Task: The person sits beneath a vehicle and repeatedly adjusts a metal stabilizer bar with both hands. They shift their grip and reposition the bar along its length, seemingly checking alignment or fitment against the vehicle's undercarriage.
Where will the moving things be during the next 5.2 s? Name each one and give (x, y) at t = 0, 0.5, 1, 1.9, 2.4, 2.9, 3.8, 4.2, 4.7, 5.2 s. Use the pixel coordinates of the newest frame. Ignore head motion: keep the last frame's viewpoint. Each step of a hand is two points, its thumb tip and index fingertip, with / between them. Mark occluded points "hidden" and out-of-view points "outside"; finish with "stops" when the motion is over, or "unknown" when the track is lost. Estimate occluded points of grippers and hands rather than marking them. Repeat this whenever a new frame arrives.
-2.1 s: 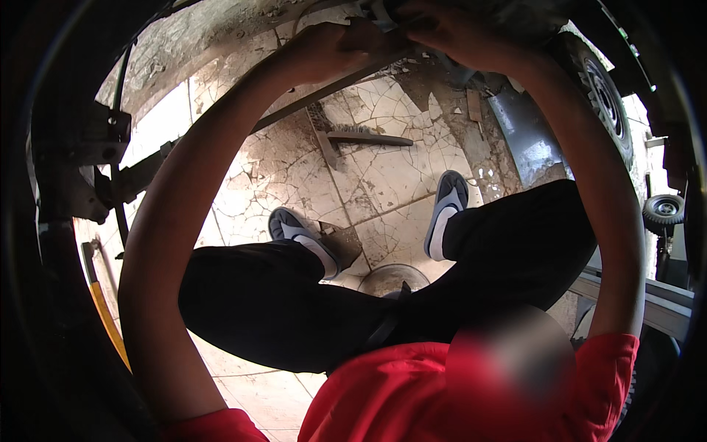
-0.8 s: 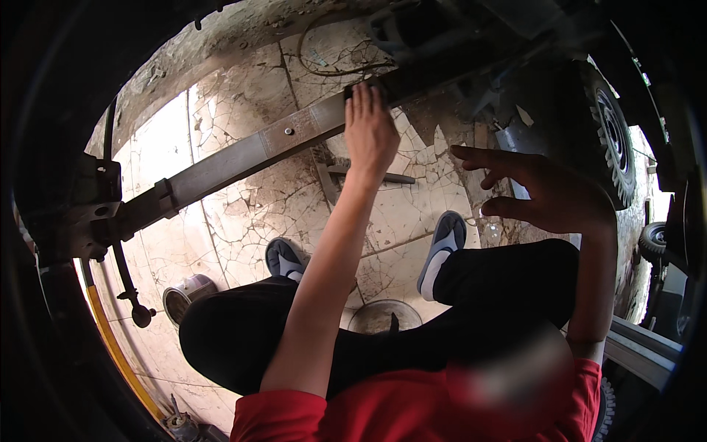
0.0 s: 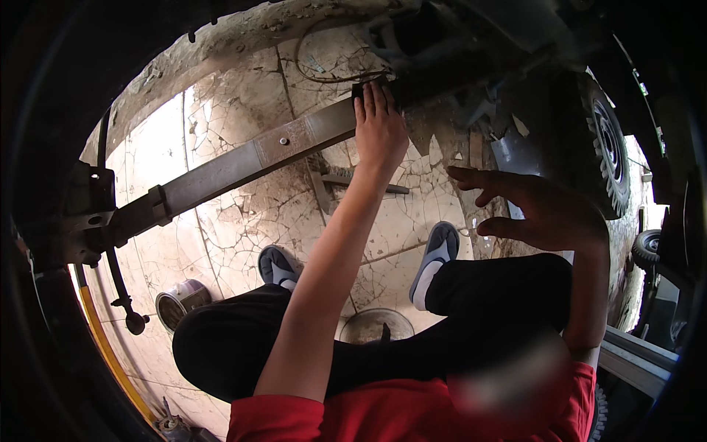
small dark sandpaper piece: (369, 87) (375, 82) (386, 79) (394, 89) (390, 83) (389, 80) (395, 87) (389, 78) (388, 81) (383, 73)
left hand: (398, 111)/(384, 84) (405, 106)/(392, 79) (419, 107)/(401, 77) (424, 119)/(410, 85) (423, 109)/(405, 78) (423, 108)/(403, 77) (424, 110)/(410, 81) (419, 106)/(407, 76) (418, 107)/(405, 80) (413, 96)/(400, 69)
right hand: (476, 233)/(455, 169) (466, 244)/(437, 177) (468, 245)/(443, 179) (476, 234)/(452, 173) (487, 229)/(468, 166) (499, 220)/(474, 170) (499, 219)/(482, 161) (495, 225)/(477, 158) (489, 225)/(473, 162) (495, 224)/(476, 159)

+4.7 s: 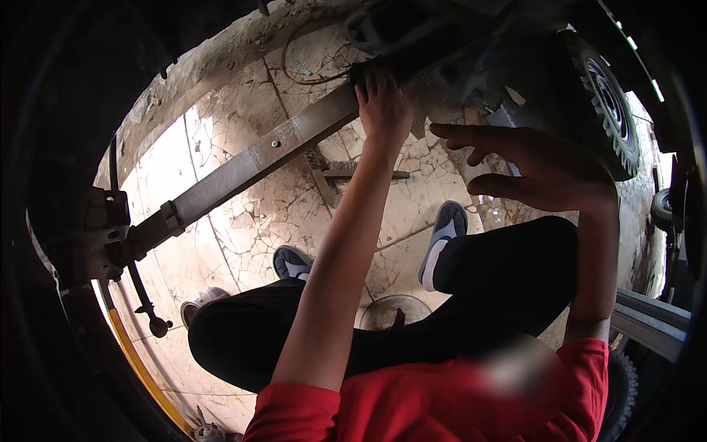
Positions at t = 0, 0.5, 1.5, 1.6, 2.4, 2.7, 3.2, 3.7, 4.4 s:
left hand: (400, 91)/(383, 67) (394, 80)/(376, 58) (391, 84)/(376, 59) (395, 88)/(380, 62) (387, 84)/(377, 60) (396, 99)/(386, 73) (399, 93)/(385, 69) (388, 86)/(373, 62) (383, 88)/(375, 64)
right hand: (468, 189)/(445, 129) (479, 189)/(447, 126) (476, 188)/(449, 127) (475, 188)/(451, 128) (460, 198)/(431, 129) (466, 190)/(442, 126) (468, 200)/(441, 135) (463, 208)/(435, 139) (453, 195)/(436, 138)

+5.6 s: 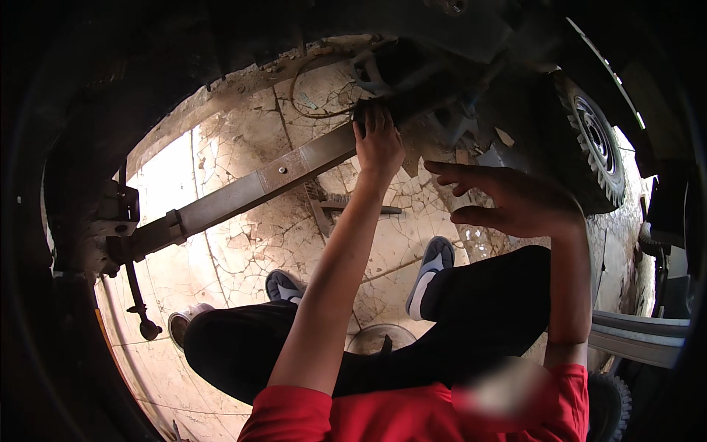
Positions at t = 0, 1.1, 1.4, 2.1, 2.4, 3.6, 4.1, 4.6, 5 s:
right hand: (457, 222)/(435, 165) (465, 225)/(445, 164) (465, 225)/(444, 163) (458, 215)/(437, 168) (464, 208)/(448, 175) (461, 213)/(442, 167) (455, 223)/(438, 174) (459, 222)/(447, 168) (458, 224)/(442, 168)

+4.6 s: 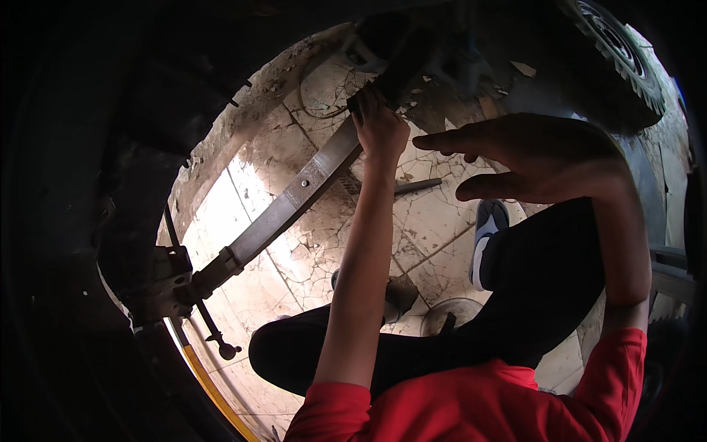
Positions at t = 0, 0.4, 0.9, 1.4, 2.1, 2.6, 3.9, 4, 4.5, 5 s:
right hand: (455, 199)/(432, 141) (460, 199)/(430, 141) (454, 195)/(426, 143) (451, 198)/(424, 141) (454, 204)/(431, 149) (443, 223)/(407, 171) (457, 215)/(433, 159) (462, 210)/(435, 152) (457, 202)/(429, 148) (459, 204)/(431, 144)

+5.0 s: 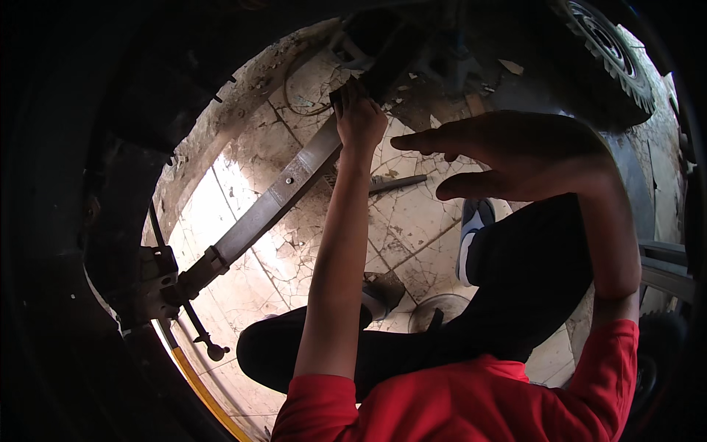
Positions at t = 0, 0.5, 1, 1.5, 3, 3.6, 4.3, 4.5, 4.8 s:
small dark sandpaper piece: (342, 93) (339, 93) (349, 99) (341, 94) (437, 218) (366, 72) (343, 108) (350, 107) (358, 107)
left hand: (371, 100)/(354, 79) (365, 96)/(350, 78) (382, 111)/(363, 87) (372, 98)/(350, 78) (424, 214)/(428, 204) (361, 236)/(355, 225) (411, 339)/(426, 317) (411, 291)/(422, 276) (379, 253)/(368, 242)
right hand: (444, 199)/(415, 139) (446, 181)/(420, 132) (429, 127)/(410, 91) (432, 125)/(408, 87) (443, 238)/(407, 180) (373, 92)/(371, 84) (351, 142)/(333, 130) (351, 162)/(336, 140) (352, 145)/(351, 105)

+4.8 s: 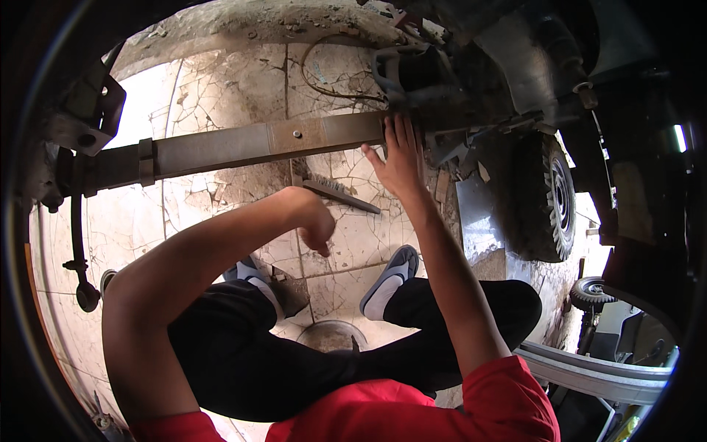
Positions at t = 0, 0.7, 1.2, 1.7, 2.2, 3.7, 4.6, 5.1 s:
small dark sandpaper piece: (395, 124) (394, 103) (395, 105) (395, 103) (396, 105) (396, 114) (393, 107) (393, 103)
left hand: (331, 260)/(313, 242) (326, 251)/(316, 232) (311, 242)/(308, 222) (299, 227)/(292, 213) (298, 227)/(288, 215) (287, 227)/(278, 215) stops
right hand: (363, 148)/(389, 117) (362, 127)/(392, 96) (359, 132)/(392, 97) (358, 127)/(391, 93) (360, 128)/(393, 95) (359, 140)/(392, 106) (358, 129)/(390, 98) (357, 125)/(389, 94)

